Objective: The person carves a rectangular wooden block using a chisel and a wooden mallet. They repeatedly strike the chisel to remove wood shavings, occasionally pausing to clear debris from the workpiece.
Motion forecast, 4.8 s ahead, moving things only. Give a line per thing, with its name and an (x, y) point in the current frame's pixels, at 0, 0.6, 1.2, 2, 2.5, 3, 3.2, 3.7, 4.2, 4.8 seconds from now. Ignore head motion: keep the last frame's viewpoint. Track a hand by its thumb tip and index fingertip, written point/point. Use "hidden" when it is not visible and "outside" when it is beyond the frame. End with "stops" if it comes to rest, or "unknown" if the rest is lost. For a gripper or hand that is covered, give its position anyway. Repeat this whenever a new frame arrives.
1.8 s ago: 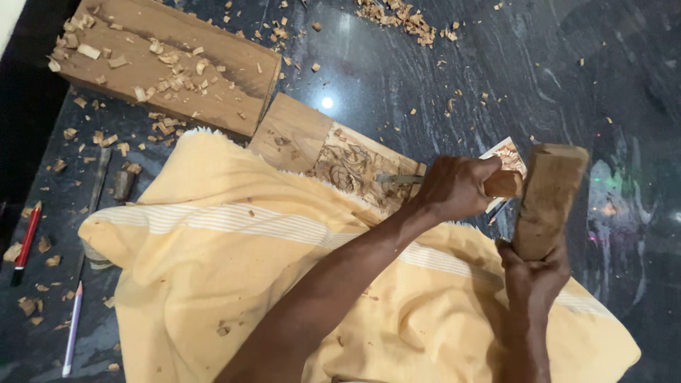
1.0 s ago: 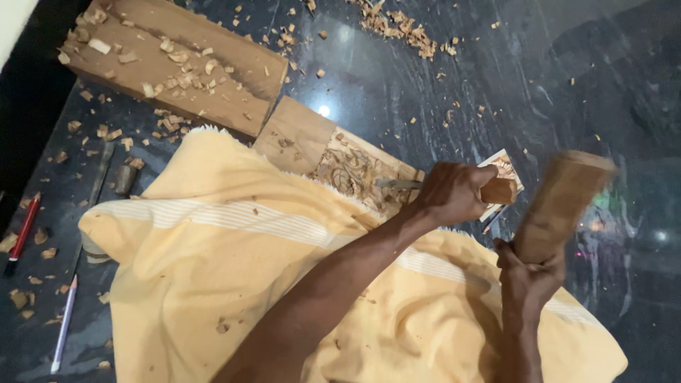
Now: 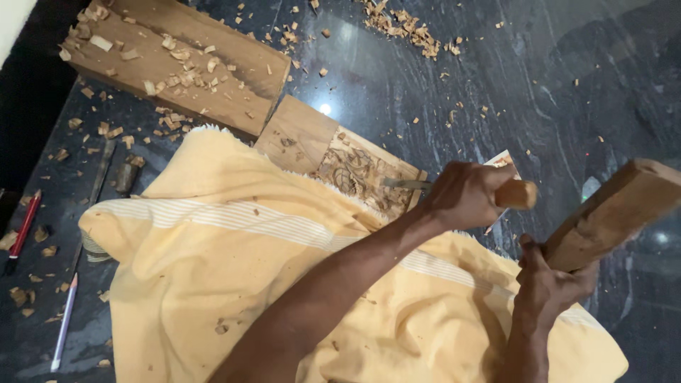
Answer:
chisel with wooden handle: (460, 188) (452, 181) (450, 175) (448, 181) (447, 177) (463, 177) (453, 179) (446, 168) (451, 206) (457, 213)
wooden block mallet: (609, 218) (551, 201) (564, 187) (584, 215) (567, 199) (579, 210) (593, 218) (582, 179) (629, 272) (627, 269)
left hand: (500, 197)/(505, 185) (491, 192)/(489, 179) (486, 184)/(491, 165) (490, 189)/(496, 168) (490, 186)/(494, 171) (501, 192)/(507, 175) (495, 190)/(500, 172) (494, 173)/(495, 153) (492, 219)/(496, 206) (496, 229)/(501, 216)
right hand: (527, 235)/(550, 240) (506, 230)/(539, 235) (511, 218)/(544, 217) (512, 236)/(547, 233) (510, 229)/(547, 218) (510, 235)/(547, 227) (520, 238)/(557, 235) (528, 213)/(565, 208) (539, 278)/(565, 285) (537, 274)/(569, 281)

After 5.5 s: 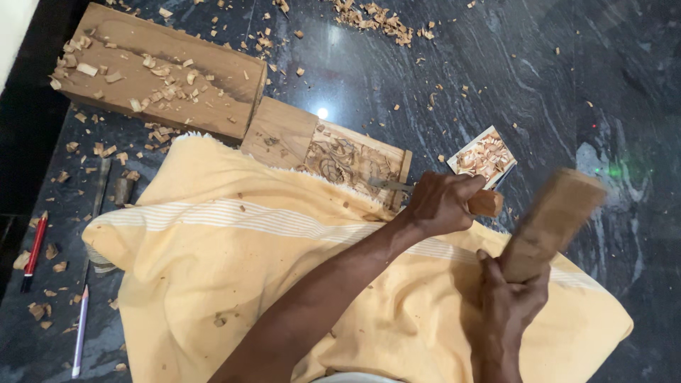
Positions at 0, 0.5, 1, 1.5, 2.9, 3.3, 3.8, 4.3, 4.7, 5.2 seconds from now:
chisel with wooden handle: (436, 193) (434, 193) (435, 191) (430, 191) (432, 182) (429, 181) (426, 177) (445, 186) (428, 176) (428, 176)
wooden block mallet: (551, 228) (549, 235) (518, 223) (530, 227) (525, 207) (521, 206) (517, 197) (550, 212) (560, 210) (525, 198)
left hand: (468, 200)/(472, 192) (464, 200)/(472, 192) (464, 201)/(474, 191) (463, 198)/(473, 190) (467, 189)/(469, 181) (470, 186)/(466, 178) (475, 180)/(466, 173) (500, 196)/(480, 182) (480, 180)/(463, 170) (468, 182)/(467, 172)
right hand: (482, 258)/(511, 256) (481, 257)/(505, 259) (465, 259)/(477, 252) (471, 255)/(493, 255) (472, 243)/(503, 230) (472, 245)/(515, 226) (473, 235)/(519, 213) (486, 240)/(525, 229) (490, 238)/(531, 233) (475, 230)/(530, 208)

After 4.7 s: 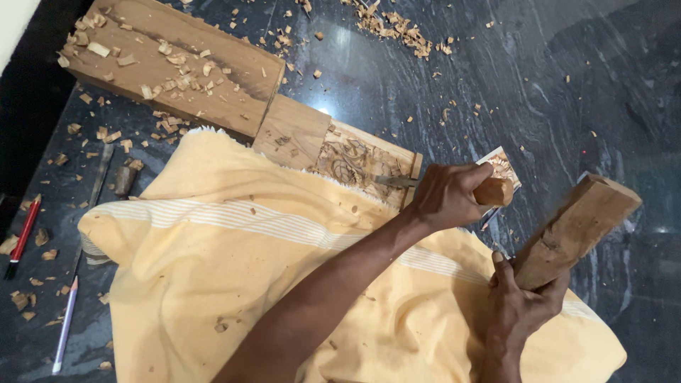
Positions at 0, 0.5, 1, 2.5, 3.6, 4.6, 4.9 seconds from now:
chisel with wooden handle: (445, 186) (445, 187) (443, 188) (439, 178) (439, 162) (455, 174) (443, 174)
wooden block mallet: (574, 234) (541, 219) (547, 218) (581, 225) (584, 214) (613, 198) (629, 226)
left hand: (497, 196)/(482, 184) (484, 197)/(485, 187) (490, 195)/(481, 185) (487, 186)/(478, 172) (493, 164)/(477, 148) (511, 183)/(489, 171) (501, 180)/(479, 167)
right hand: (499, 255)/(541, 253) (486, 245)/(545, 229) (489, 246)/(539, 233) (504, 251)/(560, 241) (506, 249)/(563, 239) (523, 232)/(584, 222) (535, 256)/(596, 254)

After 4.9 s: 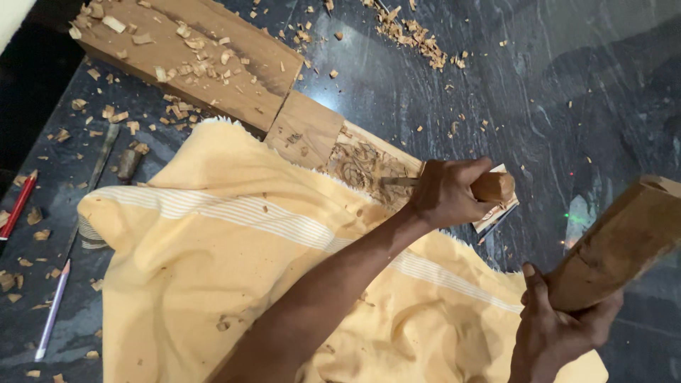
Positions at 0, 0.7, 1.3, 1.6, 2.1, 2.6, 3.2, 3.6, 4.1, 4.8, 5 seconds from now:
chisel with wooden handle: (448, 184) (445, 177) (446, 170) (442, 171) (439, 164) (452, 170) (450, 162) (448, 161) (443, 166) stops
wooden block mallet: (617, 245) (542, 196) (619, 213) (633, 232) (562, 171) (613, 220) (580, 179) (548, 170) (539, 173) (618, 194) (630, 196)
left hand: (504, 194)/(484, 180) (494, 183)/(479, 171) (496, 175)/(473, 163) (497, 170)/(475, 162) (486, 163)/(473, 151) (505, 174)/(490, 162) (493, 160)/(489, 147) (498, 160)/(489, 146) (496, 158)/(488, 144) (497, 171)/(489, 153) (494, 170)/(488, 152)
right hand: (528, 268)/(585, 269) (517, 244)/(592, 223) (533, 248)/(606, 245) (546, 256)/(633, 256) (511, 221)/(598, 195) (537, 258)/(631, 244) (508, 224)/(592, 196) (508, 227)/(585, 189) (509, 229)/(582, 185) (537, 241)/(632, 217) (545, 243)/(643, 219)

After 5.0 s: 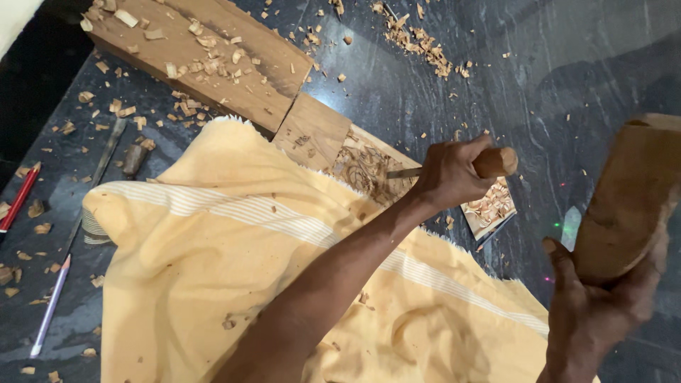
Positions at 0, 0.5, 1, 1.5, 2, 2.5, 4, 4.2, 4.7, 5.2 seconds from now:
chisel with wooden handle: (452, 168) (451, 168) (461, 186) (453, 179) (443, 153) (426, 116) (422, 159) (419, 162) (393, 148) (384, 127)
wooden block mallet: (630, 200) (553, 184) (619, 202) (618, 217) (523, 220) (432, 257) (445, 244) (444, 243) stops
left hand: (497, 172)/(492, 155) (502, 169)/(491, 150) (504, 190)/(500, 175) (495, 183)/(484, 173) (492, 155)/(470, 149) (477, 107)/(486, 71) (459, 161)/(475, 146) (460, 167)/(468, 156) (447, 127)/(444, 114) (440, 98)/(433, 92)
right hand: (547, 243)/(642, 222) (524, 240)/(596, 202) (535, 239)/(627, 219) (539, 256)/(633, 245) (482, 253)/(519, 235) (428, 267)/(424, 265) (439, 262)/(432, 255) (438, 261)/(430, 255) (435, 262)/(427, 257) (432, 261)/(424, 257)

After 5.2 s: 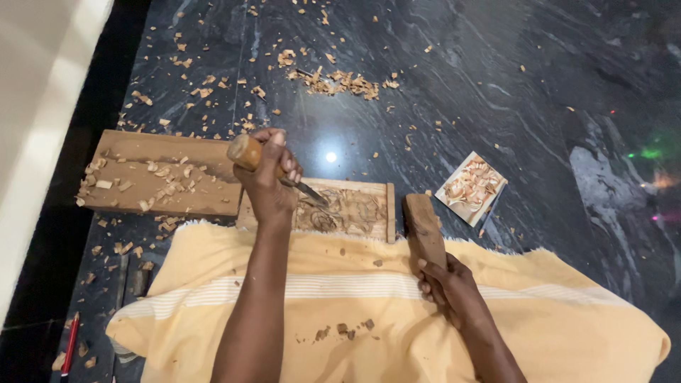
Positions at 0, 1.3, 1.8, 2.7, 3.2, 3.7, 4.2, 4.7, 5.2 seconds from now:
chisel with wooden handle: (280, 174) (306, 159) stops
wooden block mallet: (427, 240) (427, 249) (419, 249) (404, 250) (407, 229) (423, 252) stops
thin all-metal chisel: (120, 290) (120, 290) (120, 290) hidden hidden (409, 228) (366, 196) (325, 176) (327, 180)
left hand: (280, 139)/(278, 136) (333, 183)/(344, 157) outside (96, 291)/(89, 288) (333, 278)/(344, 266) (358, 230)/(353, 194) (380, 219)/(388, 202) (337, 177)/(341, 174) (346, 188)/(346, 180)

